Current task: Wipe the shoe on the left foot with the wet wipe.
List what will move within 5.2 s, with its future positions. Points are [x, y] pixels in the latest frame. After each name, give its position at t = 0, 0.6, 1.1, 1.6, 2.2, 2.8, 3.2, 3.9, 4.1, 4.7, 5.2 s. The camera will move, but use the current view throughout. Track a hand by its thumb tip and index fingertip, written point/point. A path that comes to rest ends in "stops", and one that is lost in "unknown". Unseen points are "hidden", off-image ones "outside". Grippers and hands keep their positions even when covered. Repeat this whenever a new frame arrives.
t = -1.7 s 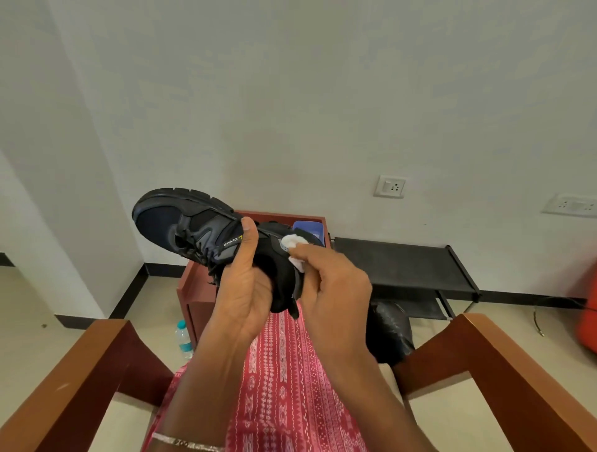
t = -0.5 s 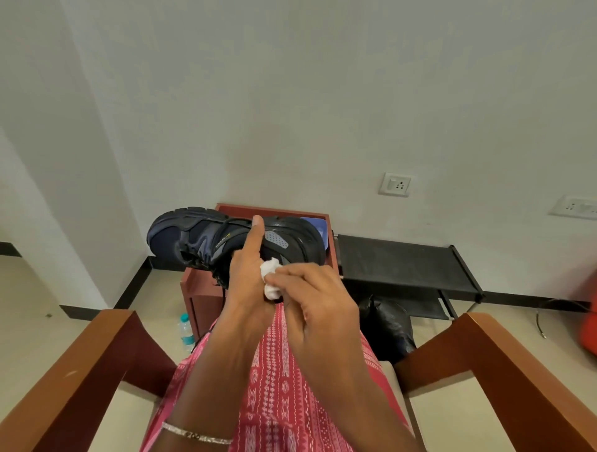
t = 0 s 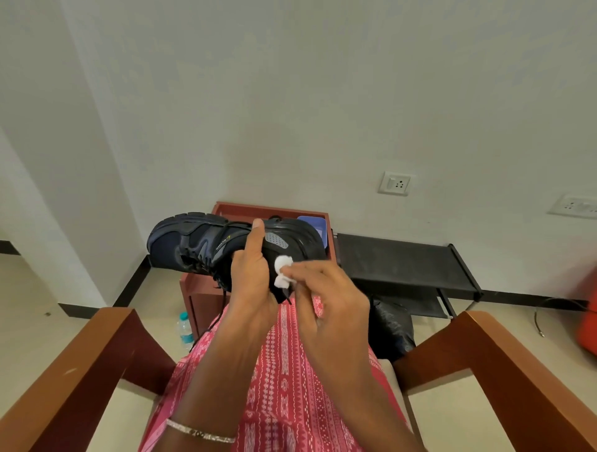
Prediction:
black sneaker: [233, 247] [240, 246] [240, 247] [246, 245] [257, 253] [266, 251] [251, 247] [263, 247] [261, 245] [259, 247] [230, 262]
crumpled white wet wipe: [283, 270] [300, 265] [297, 248] [308, 234] [308, 232] [295, 234] [285, 233] [279, 233] [271, 257] [275, 259] [272, 236]
left hand: [265, 220]/[282, 238] [265, 222]/[279, 237] [269, 227]/[282, 238] [272, 228]/[286, 236] [270, 231]/[284, 236] [267, 221]/[297, 231] [260, 215]/[293, 227] [250, 219]/[288, 232] [242, 214]/[284, 237] [235, 212]/[280, 235] [234, 215]/[294, 237]
right hand: [298, 282]/[289, 264] [310, 278]/[304, 261] [317, 259]/[305, 248] [334, 242]/[315, 230] [327, 246]/[315, 228] [308, 265]/[295, 232] [298, 245]/[282, 224] [301, 254]/[286, 230] [289, 286]/[278, 260] [290, 277]/[280, 258] [285, 253]/[278, 232]

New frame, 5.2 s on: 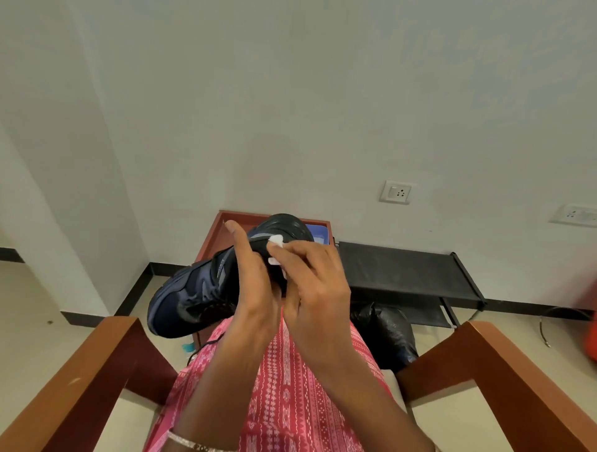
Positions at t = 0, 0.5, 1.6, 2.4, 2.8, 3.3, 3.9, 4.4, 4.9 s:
black sneaker: [233, 272] [250, 269] [262, 258] [260, 260] [271, 259] [280, 263] [311, 247] [319, 246] [320, 258]
crumpled white wet wipe: [275, 247] [294, 251] [293, 240] [300, 228] [313, 245] [319, 267] [325, 196] [342, 192] [339, 218]
left hand: [238, 226]/[296, 248] [245, 218]/[294, 232] [246, 216]/[293, 225] [244, 216]/[282, 224] [241, 216]/[288, 227] [244, 220]/[290, 233] [293, 187]/[332, 199] [289, 174]/[340, 187] [267, 192]/[320, 201]
right hand: [288, 264]/[280, 243] [311, 263]/[302, 248] [306, 251]/[300, 234] [320, 238]/[307, 220] [336, 254]/[321, 241] [336, 289]/[325, 267] [354, 209]/[339, 190] [366, 202]/[351, 189] [362, 226]/[348, 215]

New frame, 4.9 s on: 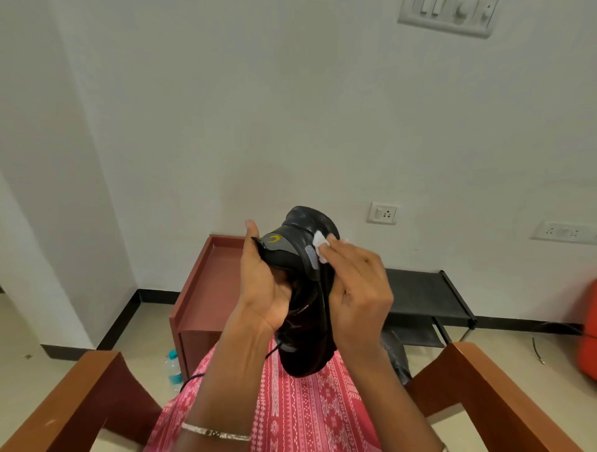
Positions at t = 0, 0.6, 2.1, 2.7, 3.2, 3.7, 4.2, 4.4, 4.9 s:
black sneaker: [304, 284] [295, 280] [291, 281] [283, 281] [280, 285] [282, 289] [282, 283] [276, 281] [283, 286]
crumpled white wet wipe: [320, 245] [314, 252] [271, 234] [268, 264] [271, 270] [273, 242] [292, 244] [298, 272] [296, 248]
left hand: [251, 221]/[303, 228] [234, 222]/[293, 223] [260, 228]/[312, 232] [223, 221]/[294, 241] [205, 229]/[282, 233] [215, 231]/[286, 229] [209, 224]/[277, 222] [197, 227]/[258, 220] [208, 226]/[276, 222]
right hand: [342, 253]/[329, 242] [332, 267]/[322, 252] [292, 242]/[271, 233] [294, 280]/[280, 268] [292, 284]/[279, 272] [296, 257]/[280, 235] [307, 263]/[298, 240] [311, 288]/[303, 267] [310, 270]/[301, 248]

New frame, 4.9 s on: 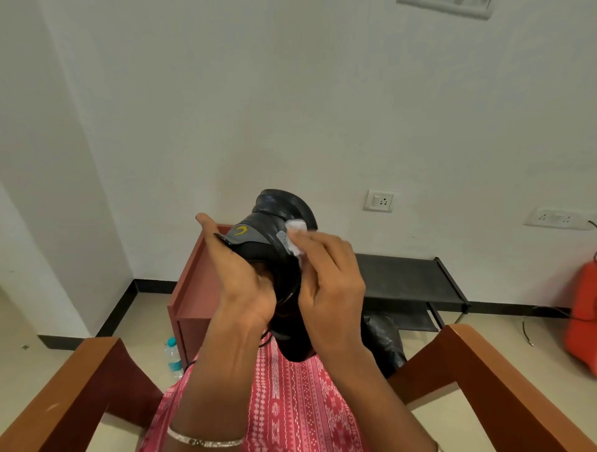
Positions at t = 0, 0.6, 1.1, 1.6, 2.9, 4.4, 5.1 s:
black sneaker: [283, 270] [280, 269] [284, 273] [285, 276] [266, 260] [283, 271] [279, 271]
crumpled white wet wipe: [296, 233] [306, 255] [298, 237] [293, 244] [273, 295] [306, 261] [313, 275]
left hand: [206, 211]/[275, 207] [199, 213]/[260, 208] [208, 209]/[271, 207] [222, 213]/[281, 215] [195, 224]/[245, 215] [219, 215]/[260, 209] [216, 220]/[250, 213]
right hand: [309, 255]/[301, 233] [323, 261]/[312, 243] [319, 244]/[307, 228] [310, 244]/[294, 231] [290, 302]/[279, 290] [320, 264]/[311, 252] [324, 288]/[317, 274]

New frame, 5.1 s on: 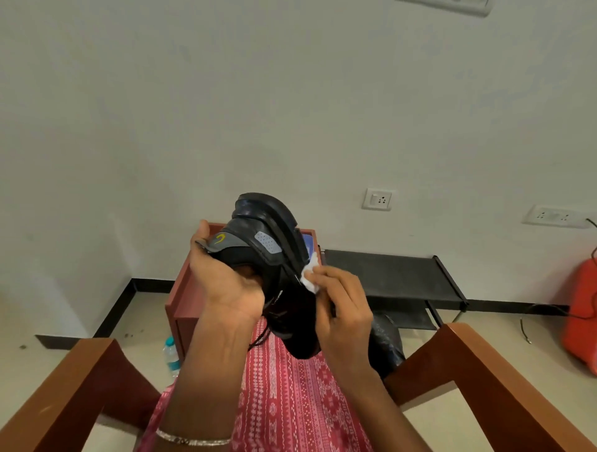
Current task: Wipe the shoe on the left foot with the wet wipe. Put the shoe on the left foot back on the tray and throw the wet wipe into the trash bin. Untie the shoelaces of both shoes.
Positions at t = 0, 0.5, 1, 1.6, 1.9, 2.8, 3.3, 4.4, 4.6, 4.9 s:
black sneaker: [276, 270] [273, 270] [258, 251] [241, 257] [228, 251] [226, 265] stops
crumpled white wet wipe: [311, 274] [295, 251] [267, 287] [314, 254] [296, 265] [295, 263] [364, 300] hidden hidden hidden
left hand: [211, 219]/[246, 212] [208, 223]/[236, 213] [206, 215]/[222, 205] [260, 239]/[254, 242] [234, 264]/[226, 259] [258, 257]/[257, 254] [342, 292]/[348, 292] [253, 256]/[251, 252] [262, 261]/[253, 254] [261, 260]/[256, 253]
right hand: [321, 287]/[315, 273] [312, 267]/[302, 254] [276, 296]/[268, 287] [321, 265]/[315, 252] [303, 276]/[295, 263] [296, 272]/[297, 257] [365, 303]/[369, 300] [283, 266]/[279, 261] [274, 252]/[274, 253] [270, 250]/[270, 253]

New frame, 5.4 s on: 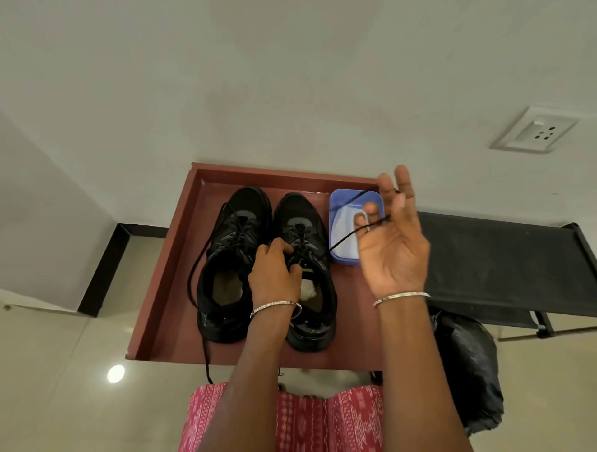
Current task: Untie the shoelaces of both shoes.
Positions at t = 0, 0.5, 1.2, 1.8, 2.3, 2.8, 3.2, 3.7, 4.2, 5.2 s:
black shoelace: [336, 244] [307, 253] [300, 251] [301, 250] [302, 247] [307, 248] [306, 249] [305, 249] [306, 244] [308, 244]
left hand: [292, 263]/[289, 248] [279, 248]/[286, 249] [285, 248]/[291, 242] [288, 250]/[291, 242] [290, 248]/[292, 242] [294, 240]/[299, 239] [293, 239]/[297, 240] [284, 250]/[290, 237] [302, 266]/[286, 236] [293, 251]/[300, 244]
right hand: [391, 196]/[389, 172] [369, 293]/[360, 283] [311, 251]/[306, 246] [317, 253]/[311, 247] [319, 244]/[315, 245] [313, 248]/[310, 243] [314, 246]/[310, 244] [322, 255]/[320, 249] [322, 243]/[316, 243] [324, 246]/[316, 241]

